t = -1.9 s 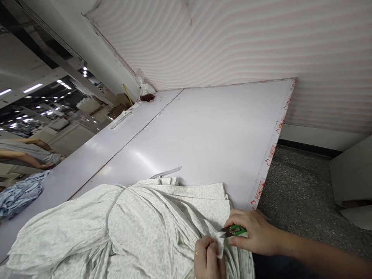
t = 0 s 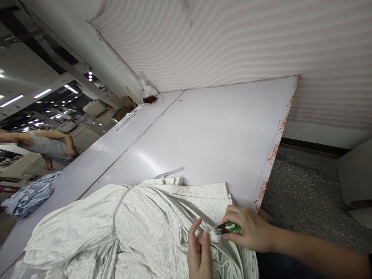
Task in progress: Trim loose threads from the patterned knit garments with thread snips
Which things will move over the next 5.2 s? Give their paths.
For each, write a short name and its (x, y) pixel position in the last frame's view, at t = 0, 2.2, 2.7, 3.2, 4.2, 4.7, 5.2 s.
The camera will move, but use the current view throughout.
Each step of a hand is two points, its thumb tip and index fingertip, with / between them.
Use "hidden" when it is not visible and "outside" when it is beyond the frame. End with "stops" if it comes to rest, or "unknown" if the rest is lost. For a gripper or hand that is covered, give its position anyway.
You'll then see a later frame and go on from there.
green thread snips: (228, 228) (233, 230) (233, 227) (227, 222) (233, 200) (231, 213) (237, 228)
tied bundle of pale patterned knit garments: (142, 232) hidden hidden hidden (141, 226) (142, 223) (141, 227)
right hand: (225, 235)/(221, 230) (229, 237)/(222, 232) (228, 237)/(222, 234) (227, 229)/(223, 228) (234, 203)/(230, 202) (234, 218)/(226, 215) (233, 237)/(226, 231)

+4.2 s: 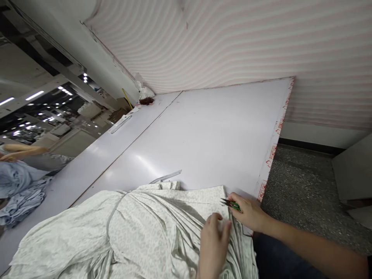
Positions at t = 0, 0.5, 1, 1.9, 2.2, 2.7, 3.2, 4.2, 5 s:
green thread snips: (232, 205) (230, 219) (236, 235) (229, 233) (229, 232) (227, 191) (225, 191) (228, 225) (228, 226)
tied bundle of pale patterned knit garments: (137, 236) (137, 232) (136, 237) (137, 239) (137, 238) (136, 230) (137, 220) (139, 228) (139, 231)
left hand: (222, 221)/(221, 223) (216, 241)/(222, 246) (214, 251)/(223, 261) (204, 232)/(202, 224) (201, 230)/(202, 227) (221, 208)/(223, 209) (214, 212)/(219, 216) (211, 235)/(216, 252) (211, 239)/(215, 257)
right hand: (234, 208)/(229, 206) (233, 224)/(225, 221) (232, 245)/(225, 238) (226, 240)/(220, 233) (224, 235)/(221, 232) (223, 190)/(224, 197) (226, 197)/(222, 192) (224, 230)/(217, 226) (225, 233)/(216, 227)

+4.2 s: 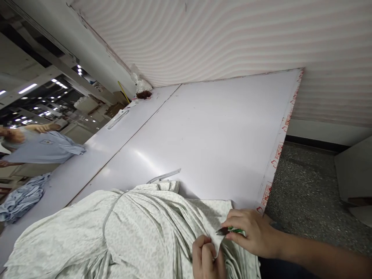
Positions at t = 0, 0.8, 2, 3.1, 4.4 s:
green thread snips: (230, 230) (230, 231) (223, 233) (233, 202) (234, 235)
tied bundle of pale patterned knit garments: (134, 236) (134, 238) (135, 247) (133, 236) (134, 246)
left hand: (212, 241)/(218, 260) (212, 245)/(217, 265) (199, 231)/(199, 229) (223, 216)/(227, 227) (210, 252)/(218, 258)
right hand: (227, 235)/(219, 231) (227, 239)/(218, 232) (220, 239)/(213, 233) (231, 207)/(230, 204) (230, 243)/(221, 239)

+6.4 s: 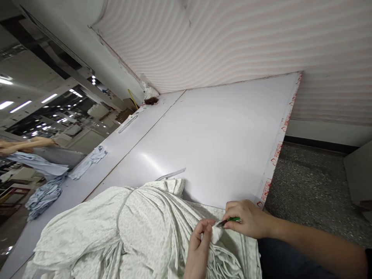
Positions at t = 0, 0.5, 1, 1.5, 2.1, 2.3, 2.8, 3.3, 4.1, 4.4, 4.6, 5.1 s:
green thread snips: (229, 221) (228, 221) (236, 214) (237, 225) (240, 239) (240, 238) (238, 237) (236, 235) (235, 227) (241, 218) (243, 219) (241, 237)
left hand: (209, 222)/(212, 225) (204, 223)/(207, 222) (229, 235)/(232, 235) (217, 245)/(224, 241) (218, 250)/(226, 254) (218, 250)/(228, 259) (217, 253)/(228, 269) (216, 248)/(224, 261) (203, 233)/(205, 231) (232, 236)/(231, 238) (231, 233)/(235, 238) (220, 252)/(228, 256)
right hand: (225, 227)/(220, 227) (224, 225)/(220, 224) (239, 219)/(234, 220) (236, 229)/(228, 226) (236, 244)/(228, 240) (236, 245)/(228, 240) (234, 247)/(227, 243) (233, 246)/(225, 237) (231, 232)/(226, 228) (240, 222)/(238, 220) (243, 226)/(239, 222) (242, 243)/(234, 240)

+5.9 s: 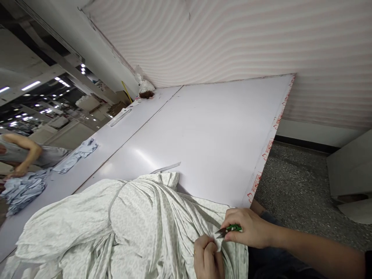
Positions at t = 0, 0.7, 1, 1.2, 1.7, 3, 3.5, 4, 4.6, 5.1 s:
green thread snips: (230, 229) (225, 227) (227, 225) (225, 226) (234, 216) (233, 223) (229, 224) (228, 226) (233, 207) (235, 223)
tied bundle of pale patterned knit garments: (137, 229) (136, 235) (137, 236) (137, 237) (135, 236) (137, 234) (138, 235) (138, 235) (137, 228) (136, 227)
left hand: (208, 244)/(219, 252) (203, 225)/(200, 216) (204, 226)/(202, 216) (203, 225)/(201, 216) (195, 234)/(197, 235) (213, 242)/(222, 241) (207, 225)/(204, 220) (205, 221)/(203, 217) (225, 218)/(229, 221) (217, 241)/(225, 246)
right hand: (224, 236)/(220, 233) (223, 234)/(217, 227) (222, 232)/(217, 227) (221, 233)/(216, 228) (238, 222)/(229, 217) (228, 230)/(225, 231) (227, 231)/(222, 224) (223, 230)/(218, 222) (236, 210)/(229, 209) (235, 230)/(229, 225)

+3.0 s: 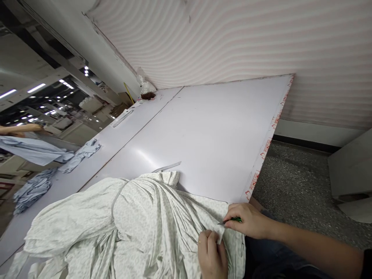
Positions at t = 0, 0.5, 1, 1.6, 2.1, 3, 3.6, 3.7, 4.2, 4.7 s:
green thread snips: (231, 220) (227, 221) (226, 222) (232, 204) (233, 220) (230, 225) (230, 222) (228, 222) (226, 222) (236, 223)
tied bundle of pale patterned knit garments: (139, 229) (140, 229) (140, 230) (139, 223) (138, 222) (138, 221) (140, 226) stops
left hand: (212, 237)/(220, 237) (206, 221)/(203, 217) (204, 218)/(202, 214) (224, 216)/(227, 218) (215, 237)/(223, 241) (217, 235)/(221, 244) (205, 219)/(205, 215) (205, 218)/(205, 216) (207, 219)/(206, 217) (181, 229)/(183, 232)
right hand: (226, 226)/(223, 227) (225, 227)/(221, 221) (222, 226)/(217, 218) (234, 207)/(228, 207) (233, 226)/(227, 222) (230, 232)/(223, 224) (225, 228)/(219, 221) (225, 228)/(219, 220) (222, 225)/(217, 220) (241, 224)/(237, 225)

